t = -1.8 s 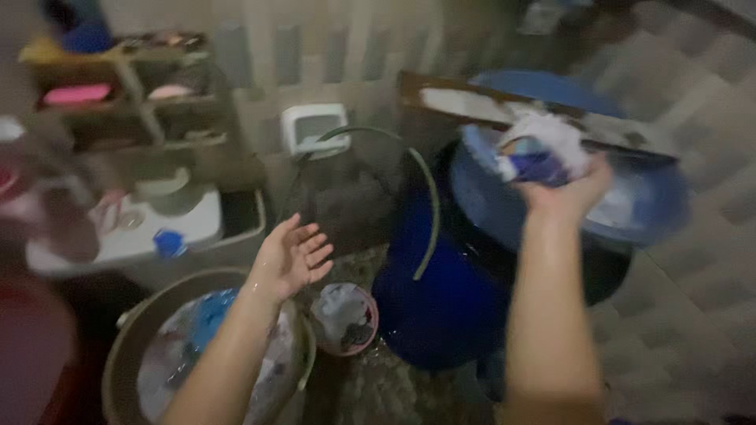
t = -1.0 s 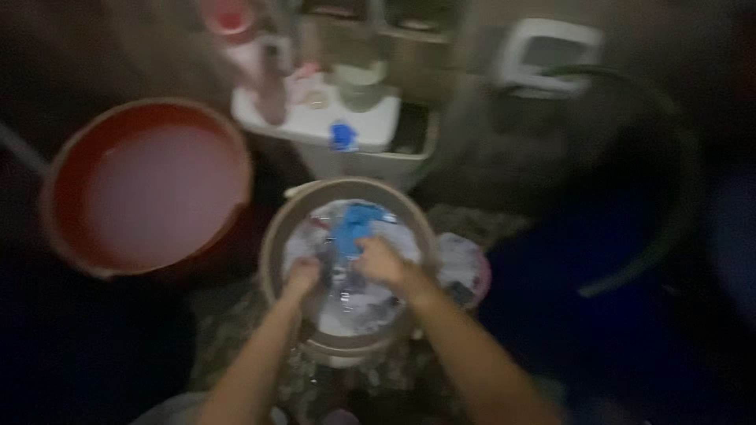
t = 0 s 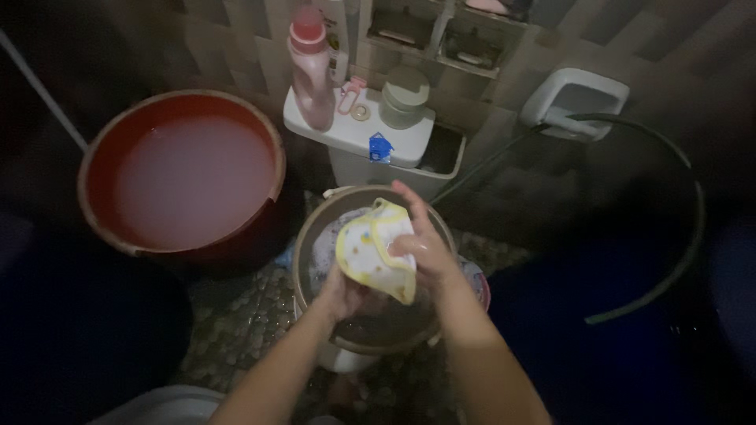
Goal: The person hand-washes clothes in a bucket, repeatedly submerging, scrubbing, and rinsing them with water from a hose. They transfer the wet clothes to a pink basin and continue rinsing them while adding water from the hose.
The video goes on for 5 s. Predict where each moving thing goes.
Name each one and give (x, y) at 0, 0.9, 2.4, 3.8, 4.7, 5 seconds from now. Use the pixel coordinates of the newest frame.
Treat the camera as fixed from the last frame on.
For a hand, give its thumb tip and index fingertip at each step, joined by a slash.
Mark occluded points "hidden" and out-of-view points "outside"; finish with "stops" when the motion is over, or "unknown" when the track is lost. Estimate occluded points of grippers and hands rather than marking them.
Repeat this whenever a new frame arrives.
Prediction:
white bib with yellow trim: (378, 250) (360, 267) outside hidden hidden hidden
white garment with blue print: (387, 245) (387, 245) (387, 245) (362, 277) (393, 239) (404, 252)
left hand: (343, 245)/(371, 250) (363, 233)/(376, 239) (507, 257)/(489, 244) (343, 323)/(347, 304) (351, 228)/(379, 223) (404, 249)/(379, 220)
right hand: (397, 253)/(394, 202) (370, 253)/(368, 244) outside (382, 312)/(373, 291) (425, 230)/(408, 216) (435, 243)/(407, 231)

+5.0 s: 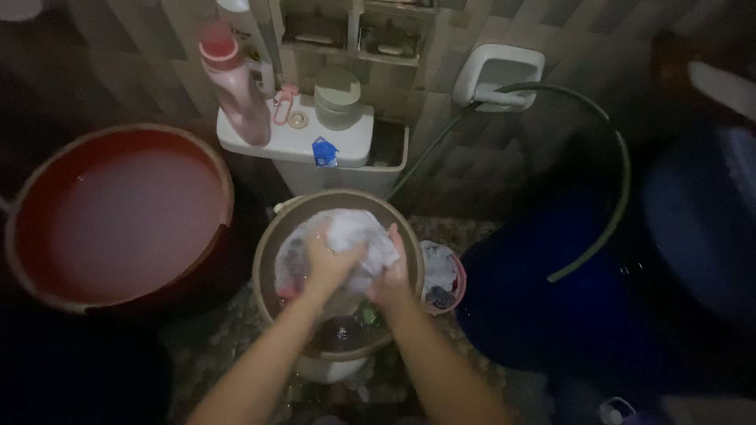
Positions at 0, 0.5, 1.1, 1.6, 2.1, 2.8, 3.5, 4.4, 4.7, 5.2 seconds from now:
white garment with blue print: (360, 246) (340, 257) (461, 188) (738, 91) (733, 76) stops
white and pale green clothes bundle: hidden hidden hidden hidden hidden (343, 293) (347, 244) (341, 244) (323, 264) (466, 190)
left hand: (363, 243)/(335, 219) (330, 237)/(343, 235) (423, 154)/(445, 166) (726, 87)/(705, 63) (409, 179)/(395, 170) (315, 319)/(304, 301) (343, 269)/(328, 245) (313, 259)/(302, 241) (315, 257)/(335, 257) (437, 189)/(451, 189)
right hand: (392, 232)/(364, 225) (333, 248)/(338, 234) (473, 168)/(470, 164) outside outside (356, 301)/(341, 273) (365, 210)/(354, 216) (342, 227)/(348, 223) (321, 276)/(328, 260) (484, 187)/(507, 159)

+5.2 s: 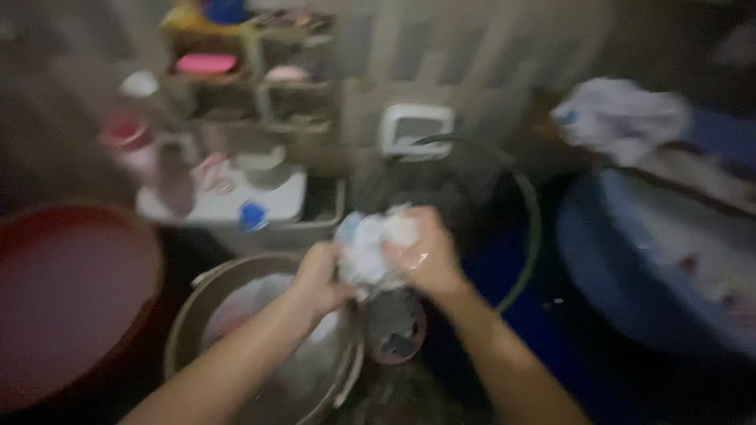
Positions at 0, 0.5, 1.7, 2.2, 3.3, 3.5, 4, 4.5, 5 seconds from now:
white and pale green clothes bundle: (372, 246) outside hidden hidden hidden hidden hidden hidden (751, 143)
blue-trimmed white and pink clothes bundle: (230, 341) (230, 341) (230, 341) (288, 313) (297, 331) (288, 304) (256, 304) (266, 311) (542, 201)
left hand: (346, 247)/(364, 243) outside/(721, 113) (273, 395)/(263, 362) (299, 365)/(294, 341) (286, 324)/(267, 316) (294, 323)/(289, 290) (224, 286)/(247, 277) (238, 276)/(250, 276) (526, 166)/(520, 163)
right hand: (384, 243)/(404, 213) outside (313, 385)/(296, 354) (294, 318)/(296, 305) (300, 341)/(307, 304) (295, 298)/(304, 289) (254, 283)/(262, 258) (246, 276)/(248, 289) (553, 182)/(519, 171)

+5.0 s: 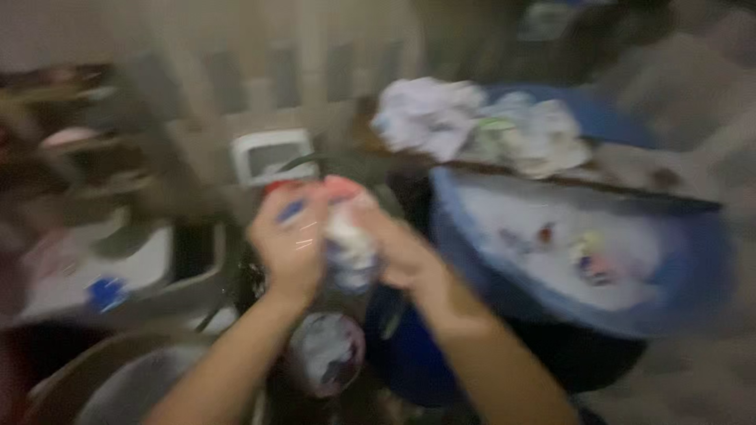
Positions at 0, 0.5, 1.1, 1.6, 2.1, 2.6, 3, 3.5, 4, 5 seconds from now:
blue-trimmed white and pink clothes bundle: (340, 234) (647, 170) hidden hidden hidden hidden hidden hidden hidden hidden
brown plastic bucket: (124, 384) (124, 384) (124, 384) (124, 384) (124, 384) (161, 417) (186, 404) (179, 424) outside outside
left hand: (318, 202)/(316, 199) (671, 158)/(661, 122) (179, 302)/(175, 295) (202, 423)/(189, 417) (227, 424)/(222, 418) outside outside outside outside outside
right hand: (359, 208)/(339, 199) (650, 178)/(638, 148) (433, 187)/(428, 164) (210, 402)/(201, 390) (239, 394)/(241, 387) (249, 330)/(244, 300) (247, 331)/(249, 311) (201, 362)/(210, 348) (102, 417)/(126, 405) outside

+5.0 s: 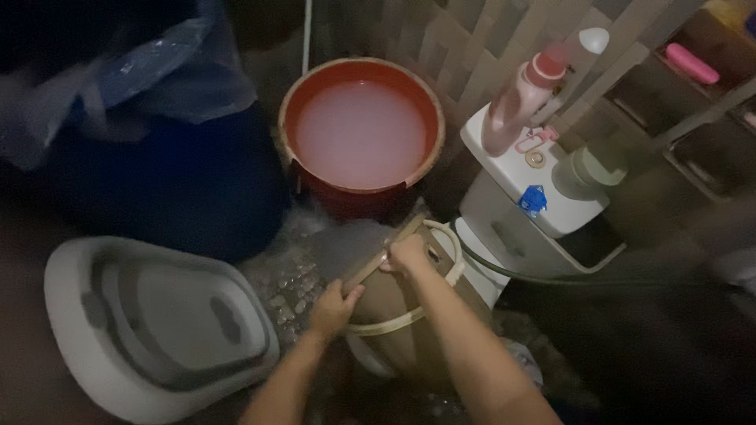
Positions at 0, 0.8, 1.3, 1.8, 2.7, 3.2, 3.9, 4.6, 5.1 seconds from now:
brown plastic bucket: (413, 301) (417, 284) (408, 267) (423, 250) (458, 297) (456, 312) (473, 302) (460, 287) (460, 287)
green hose: (650, 283) (650, 283) (650, 283) (723, 320) outside outside (700, 320) outside outside
left hand: (360, 288)/(343, 286) (360, 280)/(347, 288) (329, 242)/(322, 262) (346, 233)/(344, 235) (390, 336)/(405, 329) (399, 356)/(416, 358) (399, 269)/(407, 246) (332, 75)/(329, 69) (340, 13)/(361, 28)
right hand: (383, 246)/(389, 254) (354, 256)/(374, 254) (322, 226)/(342, 222) (326, 233)/(366, 216) outside outside (658, 291)/(647, 310) (552, 176)/(567, 198) (432, 22)/(411, 3)

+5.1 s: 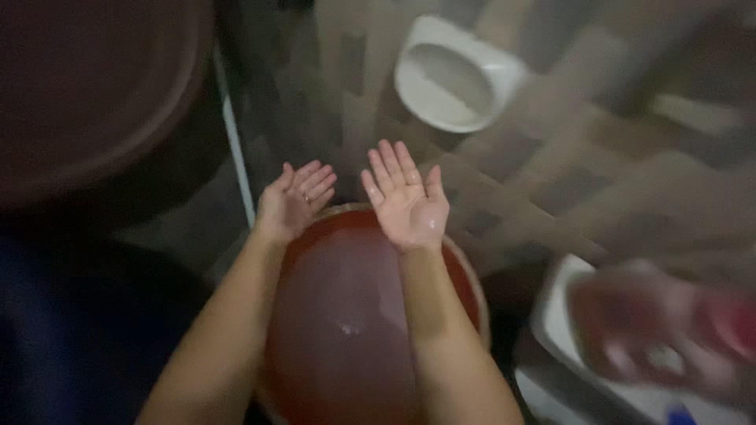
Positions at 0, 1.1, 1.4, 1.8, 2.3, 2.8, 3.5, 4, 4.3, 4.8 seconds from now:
left hand: (286, 164)/(318, 165) (309, 196)/(305, 197) (313, 190)/(309, 198) (268, 143)/(299, 150) (246, 205)/(296, 178) (428, 318)/(519, 306) outside outside outside outside
right hand: (437, 168)/(397, 143) (372, 169)/(347, 174) (367, 163)/(343, 170) (360, 162)/(335, 166) (403, 195)/(364, 185) outside/(755, 396) outside outside outside outside

